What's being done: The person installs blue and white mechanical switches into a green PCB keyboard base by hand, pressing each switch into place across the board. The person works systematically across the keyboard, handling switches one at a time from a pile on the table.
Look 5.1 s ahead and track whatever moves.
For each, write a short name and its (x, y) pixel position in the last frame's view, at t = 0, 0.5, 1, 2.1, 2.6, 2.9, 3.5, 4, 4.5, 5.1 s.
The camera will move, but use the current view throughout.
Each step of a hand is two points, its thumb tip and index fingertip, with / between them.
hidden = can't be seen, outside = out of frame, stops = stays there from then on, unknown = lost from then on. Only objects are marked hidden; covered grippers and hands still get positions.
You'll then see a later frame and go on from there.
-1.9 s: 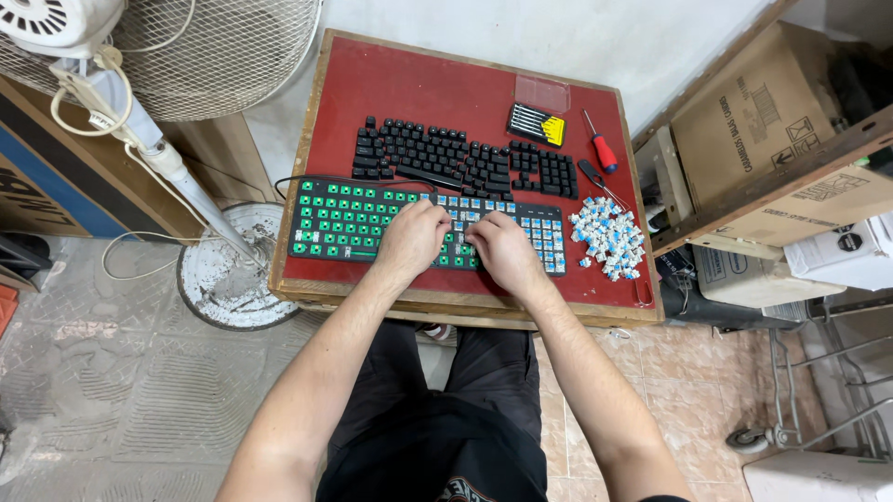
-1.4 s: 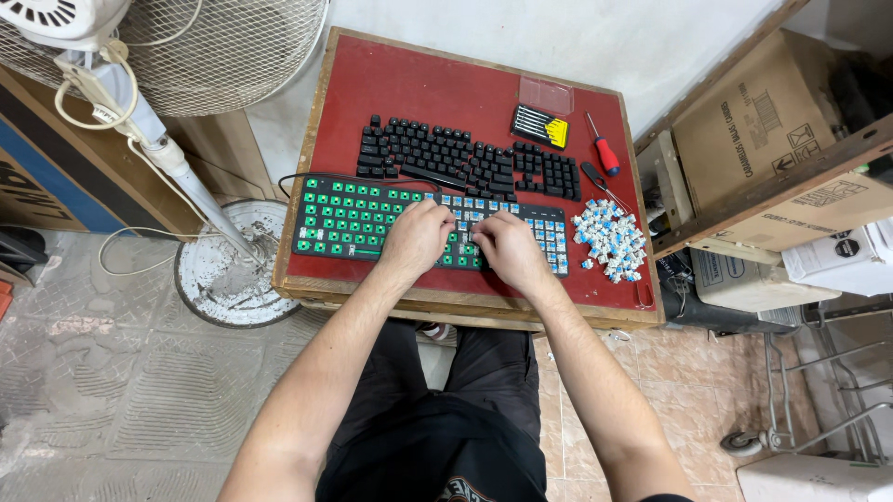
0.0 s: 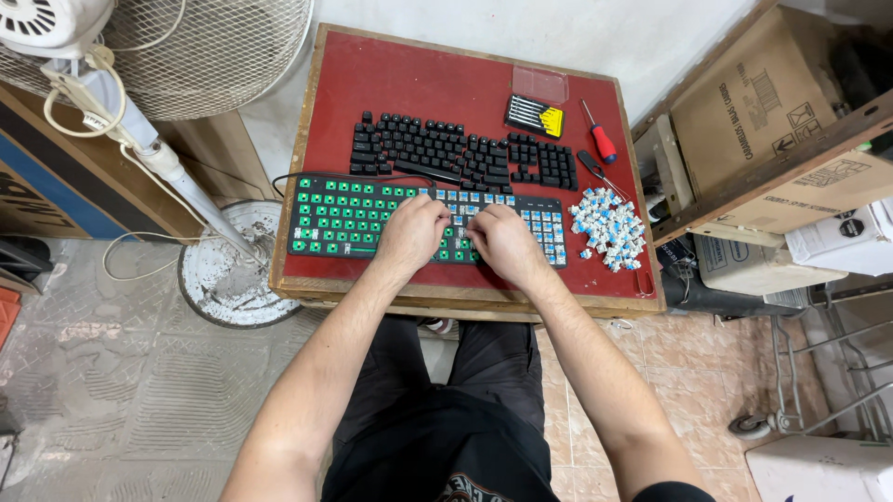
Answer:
blue and white switch: hidden hidden (615, 266) (460, 223) (446, 224) (447, 224) (447, 227) (447, 227) hidden hidden
left hand: (446, 222)/(445, 218) (466, 218)/(461, 215) (588, 267)/(591, 248) (425, 209)/(434, 207) (426, 219)/(430, 220) (427, 221)/(428, 220) (426, 218)/(423, 219) (428, 213)/(428, 218) (436, 216)/(435, 209) (591, 246)/(591, 237)
right hand: (472, 233)/(472, 232) (501, 242)/(498, 224) (613, 274)/(622, 259) (468, 225)/(464, 218) (448, 230)/(450, 228) (450, 228)/(449, 228) (449, 233)/(452, 232) (449, 233)/(452, 232) (461, 237)/(458, 230) (631, 243)/(627, 233)

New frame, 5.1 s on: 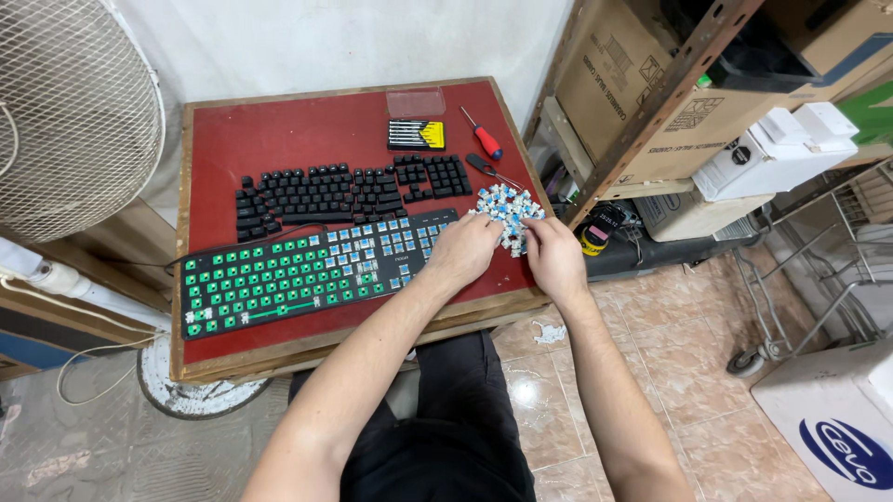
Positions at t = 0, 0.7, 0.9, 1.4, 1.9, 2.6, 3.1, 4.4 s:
blue and white switch: hidden (462, 222) (408, 230) (287, 244) stops
blue and white switch: (526, 226) (475, 229) (426, 232) (301, 243) (306, 243) (306, 244) (308, 242) (300, 247)
left hand: (496, 242)/(494, 234) (462, 231)/(463, 223) (411, 235)/(413, 224) (289, 247)/(291, 239) (292, 247)/(293, 241) (295, 248)/(294, 241) (300, 247)/(299, 240) (476, 236)/(476, 230)
right hand: (527, 230)/(520, 221) (479, 230)/(473, 223) (432, 241)/(427, 230) (308, 248)/(303, 244) (312, 253)/(312, 249) (313, 253)/(313, 250) (317, 256)/(318, 252) (492, 245)/(495, 233)

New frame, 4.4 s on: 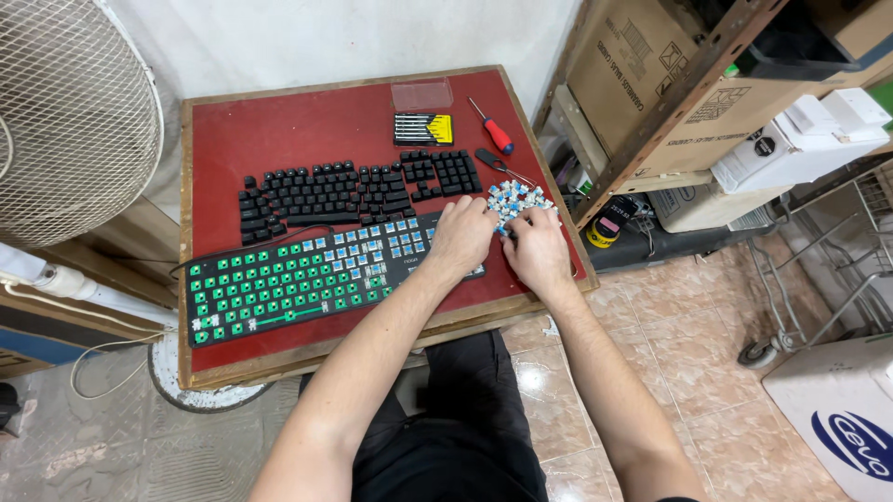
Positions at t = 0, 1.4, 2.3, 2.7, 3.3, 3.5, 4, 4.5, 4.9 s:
blue and white switch: (508, 231) (305, 251) (318, 253) hidden hidden hidden hidden hidden hidden
blue and white switch: hidden hidden hidden hidden hidden (490, 199) (479, 206) (379, 224) (281, 241)
blue and white switch: hidden hidden hidden hidden hidden (498, 226) (491, 221) (406, 223) (310, 243)
left hand: (489, 231)/(489, 225) (290, 247)/(291, 242) (303, 247)/(300, 248) (301, 242)/(295, 245) (475, 217)/(472, 214) (486, 214)/(485, 210) (470, 210)/(479, 202) (380, 231)/(382, 214) (283, 247)/(283, 234)
right hand: (507, 241)/(510, 228) (313, 257)/(308, 254) (325, 256)/(323, 256) (332, 272)/(320, 262) (496, 232)/(497, 218) (499, 236)/(498, 220) (497, 229)/(495, 225) (412, 228)/(402, 216) (320, 243)/(306, 240)

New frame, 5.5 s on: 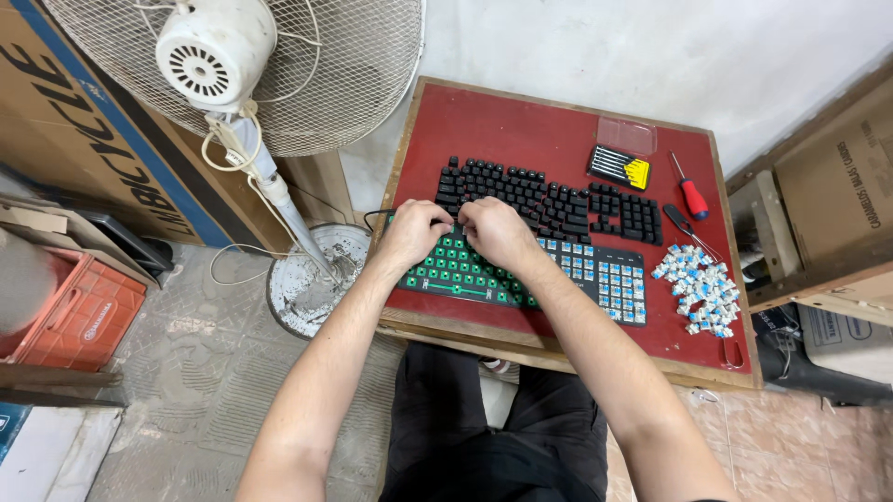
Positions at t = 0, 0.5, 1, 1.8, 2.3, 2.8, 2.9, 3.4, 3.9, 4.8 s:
blue and white switch: hidden hidden hidden hidden (679, 266) (639, 263) (615, 258) (509, 234) (421, 221) (424, 226)
blue and white switch: hidden hidden hidden hidden (681, 288) (666, 276) (665, 277) (530, 236) (443, 225) (438, 228)
left hand: (448, 227)/(452, 221) (451, 227)/(452, 223) (453, 226)/(448, 226) (567, 257)/(564, 252) (666, 275)/(666, 268) (635, 270)/(642, 263) (609, 262)/(621, 255) (504, 240)/(512, 229) (418, 221)/(424, 215) (428, 227)/(427, 226)
right hand: (469, 232)/(469, 226) (471, 229)/(466, 223) (471, 232)/(468, 221) (585, 271)/(581, 259) (677, 299)/(687, 290) (664, 290)/(666, 283) (664, 290)/(664, 282) (534, 241)/(526, 227) (443, 223)/(443, 220) (441, 227)/(445, 225)

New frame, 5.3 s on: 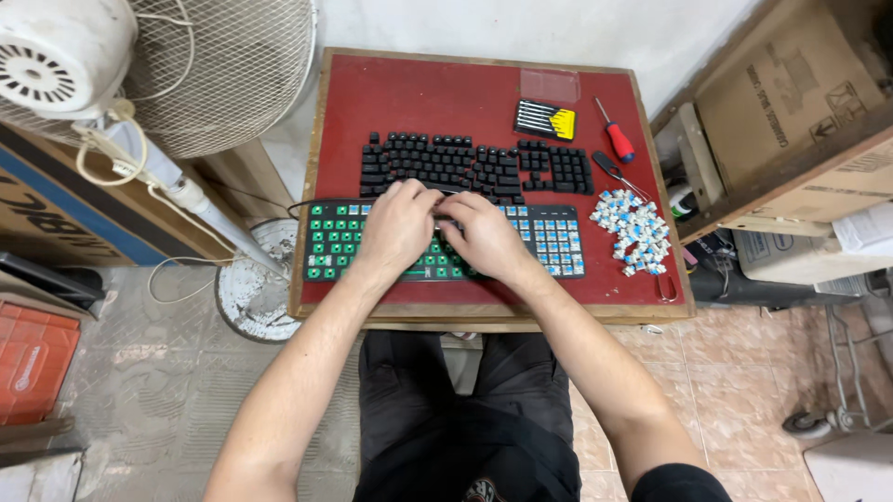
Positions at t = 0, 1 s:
left hand: (428, 213)/(436, 200) (596, 222)/(600, 213)
right hand: (442, 224)/(435, 211) (611, 234)/(613, 228)

